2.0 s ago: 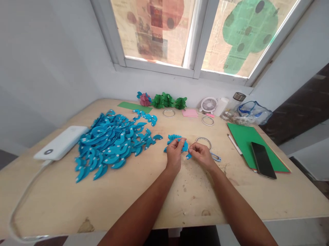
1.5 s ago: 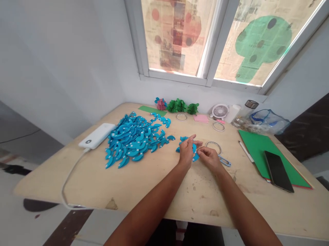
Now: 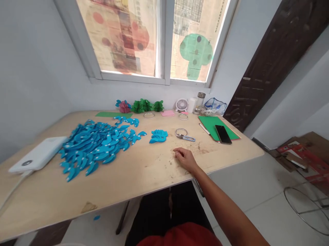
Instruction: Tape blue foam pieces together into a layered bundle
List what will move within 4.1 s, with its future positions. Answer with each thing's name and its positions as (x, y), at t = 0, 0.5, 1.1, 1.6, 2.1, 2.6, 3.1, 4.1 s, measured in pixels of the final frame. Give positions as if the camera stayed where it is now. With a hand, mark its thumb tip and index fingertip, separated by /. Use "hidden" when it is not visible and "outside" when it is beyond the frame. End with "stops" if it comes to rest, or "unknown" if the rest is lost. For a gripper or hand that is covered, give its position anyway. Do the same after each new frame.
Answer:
right hand: (177, 154)/(173, 152) (176, 156)/(172, 153) (183, 143)/(180, 141) (180, 136)/(179, 135) (180, 135)/(180, 137) (180, 135)/(180, 137) (180, 135)/(180, 137) (182, 133)/(181, 135)

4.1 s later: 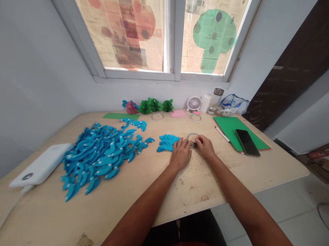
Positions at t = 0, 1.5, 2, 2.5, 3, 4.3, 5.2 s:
left hand: (190, 151)/(193, 143) (190, 151)/(193, 142) (190, 151)/(193, 143) (190, 151)/(193, 142) (190, 151)/(193, 142) (187, 143)/(189, 140) (187, 143)/(189, 145)
right hand: (197, 140)/(196, 142) (196, 144)/(193, 143) (194, 143)/(194, 144) (195, 143)/(195, 144) (196, 142)/(195, 143) (193, 138)/(194, 140) (190, 141)/(191, 143)

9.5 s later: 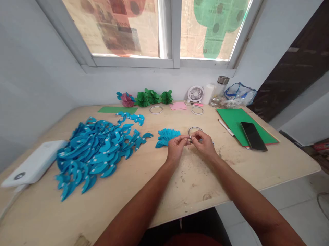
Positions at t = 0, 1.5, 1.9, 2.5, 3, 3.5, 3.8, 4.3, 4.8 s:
curved blue foam piece: hidden (175, 141) (180, 137) (189, 141) (185, 145) (183, 147) stops
small piece of white tape: (190, 138) (193, 136) (192, 134) hidden hidden hidden hidden (184, 138) (183, 140)
left hand: (187, 139)/(191, 139) (174, 146)/(174, 145) (178, 146)/(178, 143) (189, 151)/(188, 148) (184, 143)/(183, 138) (184, 142)/(183, 144) stops
right hand: (193, 139)/(192, 140) (194, 136)/(193, 137) (193, 136)/(193, 132) (194, 137)/(197, 125) (189, 141)/(190, 128) (188, 143)/(187, 131) (186, 144)/(185, 132) (186, 142)/(185, 140) (185, 143)/(184, 143)

